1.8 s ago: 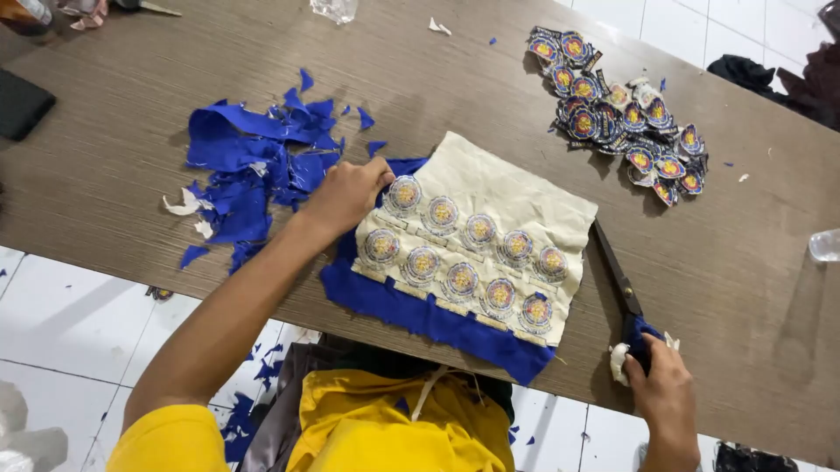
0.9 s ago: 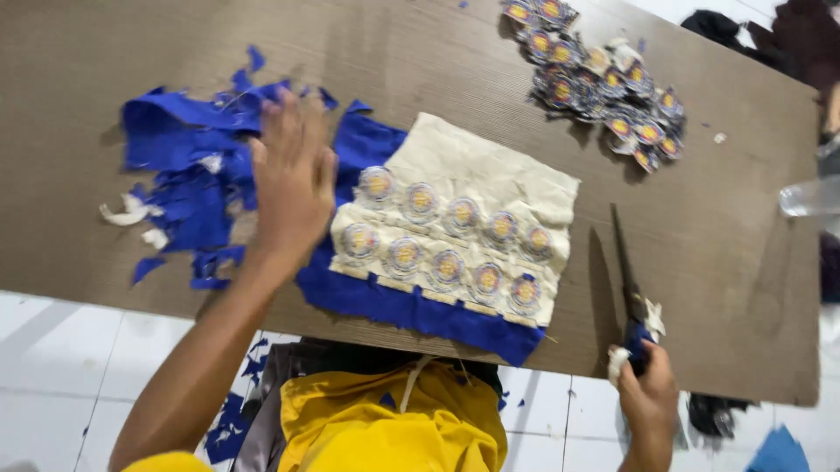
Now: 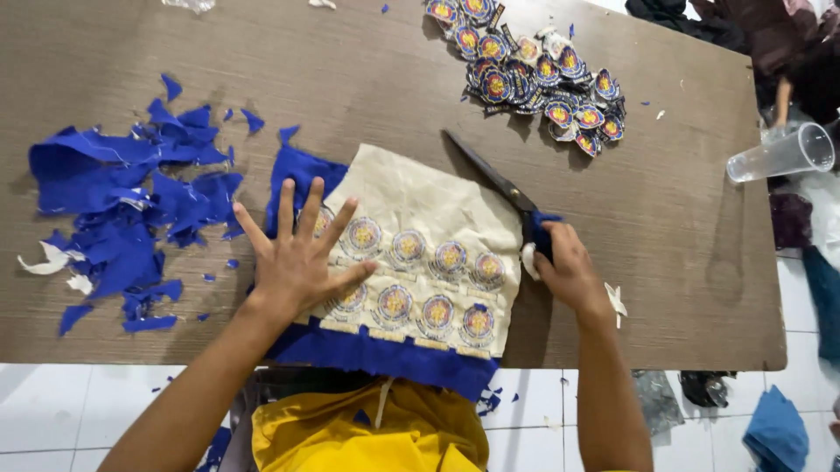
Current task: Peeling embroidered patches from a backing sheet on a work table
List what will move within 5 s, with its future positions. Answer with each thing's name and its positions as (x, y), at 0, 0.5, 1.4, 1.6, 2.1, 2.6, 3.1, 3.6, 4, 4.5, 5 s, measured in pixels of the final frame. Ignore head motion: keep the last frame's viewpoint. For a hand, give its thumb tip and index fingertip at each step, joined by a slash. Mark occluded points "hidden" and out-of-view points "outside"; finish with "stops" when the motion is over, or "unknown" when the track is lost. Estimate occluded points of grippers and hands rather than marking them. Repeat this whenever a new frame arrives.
cream and blue sheet of embroidered patches: (394, 269) (394, 269) (357, 274) (362, 274) (349, 269) (363, 265) (378, 270) (371, 264) (364, 262) (385, 279) (381, 276)
large black scissors: (517, 199) (468, 135) stops
large torn piece of cream backing: hidden hidden (439, 200) (451, 206) (449, 201) (456, 209) (448, 262) (454, 264) (497, 303) (547, 392) (517, 397)
left hand: (374, 269)/(354, 196) (368, 244)/(353, 186) (314, 203)/(313, 163) (340, 188)/(339, 156) (322, 175)/(308, 132) (345, 187)/(327, 148) (352, 190)/(333, 144) (401, 206)/(412, 177) (402, 206)/(410, 170) (405, 238)/(401, 199) (477, 305)/(504, 287)
right hand: (539, 256)/(542, 226) (504, 182)/(503, 153) (359, 210)/(356, 202) (356, 215)/(350, 207) (367, 196)/(369, 196) (366, 224)/(358, 215) (420, 343)/(413, 315) (411, 257)/(396, 234) (470, 362)/(453, 337) (533, 435)/(540, 400) (485, 335)/(486, 336)

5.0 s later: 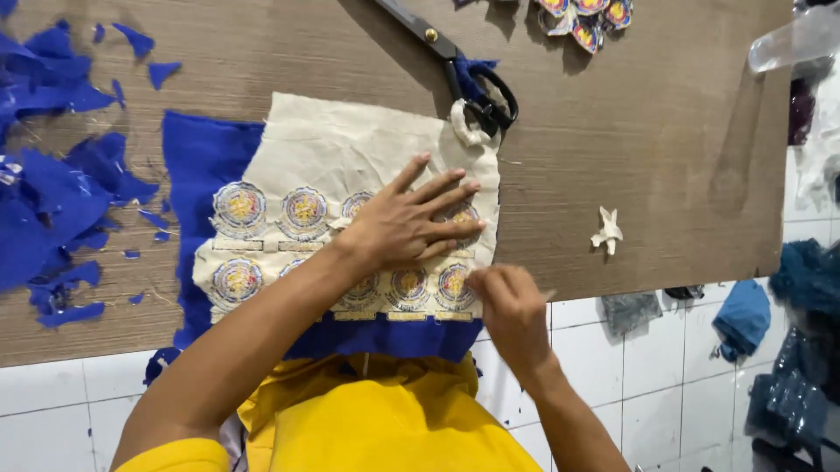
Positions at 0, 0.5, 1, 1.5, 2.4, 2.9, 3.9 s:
cream and blue sheet of embroidered patches: (341, 229) (333, 246) (314, 273) (277, 228) (292, 220) (309, 221) (300, 223)
large torn piece of cream backing: (505, 334) (448, 354) stops
left hand: (458, 249)/(488, 225) (451, 245)/(479, 208) (430, 261)/(438, 224) (344, 163)/(304, 110) (318, 86)/(313, 38) (317, 101)/(329, 88) (311, 134)/(309, 74)
right hand: (468, 280)/(470, 281) (483, 339)/(498, 317) (411, 216)/(427, 143) (434, 158)/(465, 106) (376, 336)/(369, 321) (356, 212)/(364, 169) (345, 133)/(351, 135)

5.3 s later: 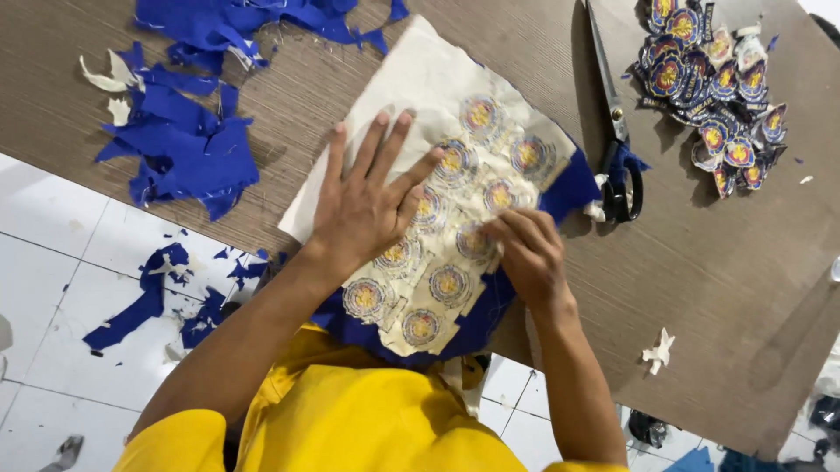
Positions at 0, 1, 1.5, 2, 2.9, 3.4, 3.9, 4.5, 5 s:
cream and blue sheet of embroidered patches: (433, 197) (430, 190) (440, 187) (440, 183) (447, 173) (449, 175) (446, 176) (438, 179) (428, 181)
left hand: (422, 192)/(442, 150) (433, 182)/(450, 144) (448, 190)/(476, 149) (450, 184)/(473, 134) (497, 159)/(514, 110) (492, 162)/(516, 119) (483, 166)/(505, 105) (481, 227)/(502, 121) (474, 246)/(497, 132)
right hand: (491, 228)/(484, 226) (455, 209)/(469, 211) (471, 193)/(467, 189) (519, 264)/(519, 266) (497, 265)/(494, 270) (477, 188)/(510, 200) (533, 191)/(533, 179) (481, 186)/(489, 192) (592, 130)/(593, 144)

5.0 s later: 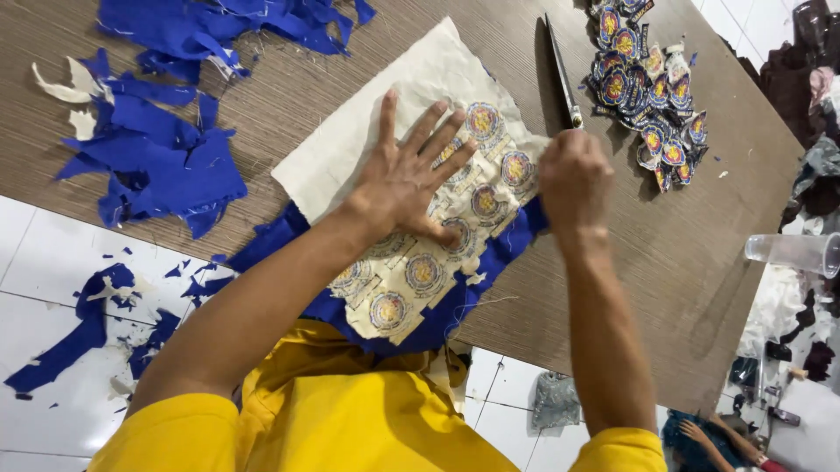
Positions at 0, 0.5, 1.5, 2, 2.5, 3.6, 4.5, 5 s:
left hand: (461, 250)/(476, 143) (462, 247)/(471, 133) (449, 257)/(468, 154) (451, 259)/(476, 157) (468, 249)/(485, 160) (450, 254)/(494, 165) stops
right hand: (558, 139)/(558, 152) (474, 181)/(482, 187) (597, 119)/(613, 122) (495, 220)/(498, 197) (521, 247)/(547, 266) (493, 316)/(510, 307) (494, 216)/(495, 214) (492, 334)/(498, 330)

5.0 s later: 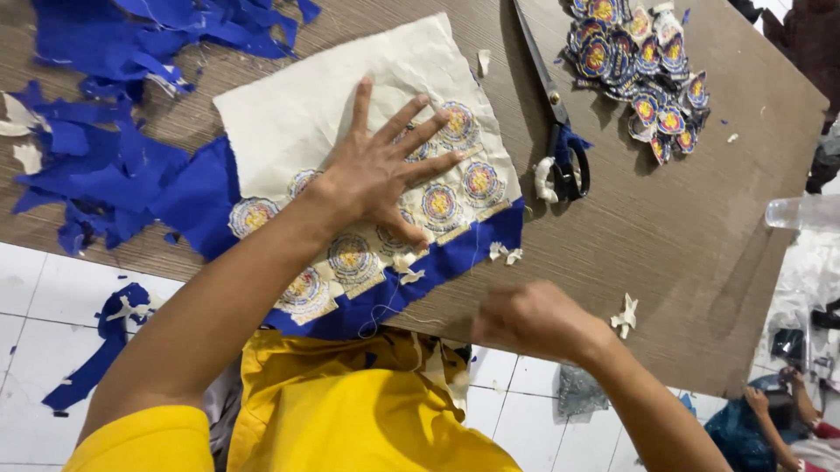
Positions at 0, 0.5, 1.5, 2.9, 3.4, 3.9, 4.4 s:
cream and blue sheet of embroidered patches: (367, 181) (368, 181) (371, 177) (390, 176) stops
left hand: (425, 251)/(462, 154) (427, 251)/(465, 153) (434, 171)/(447, 114) (449, 133)/(430, 77) (429, 145)/(433, 92) (430, 147)/(431, 90) (431, 148)/(426, 87)
right hand: (475, 329)/(484, 324) (458, 220)/(467, 221) (409, 205)/(421, 197) (449, 260)/(448, 256) (417, 209)/(426, 189) (415, 190)/(426, 195) (424, 223)/(416, 185)

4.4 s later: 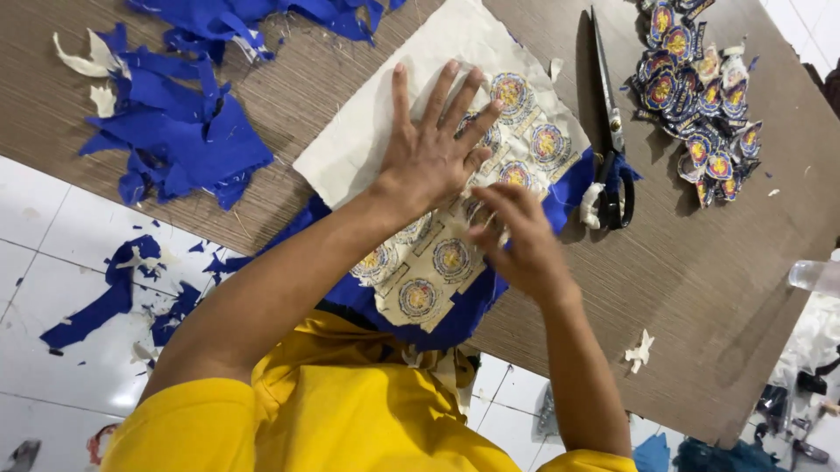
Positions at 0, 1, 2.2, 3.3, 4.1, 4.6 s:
cream and blue sheet of embroidered patches: (440, 174) (441, 177) (440, 185) (446, 188) (457, 191) (457, 193)
left hand: (493, 157)/(500, 96) (499, 168)/(509, 110) (481, 209)/(497, 161) (454, 257)/(479, 206) (454, 280)/(487, 211) (451, 283)/(489, 211)
right hand: (472, 230)/(472, 191) (492, 386)/(506, 384) (461, 262)/(467, 265) (458, 268)/(465, 269) (465, 276)/(468, 271) (540, 246)/(549, 225)

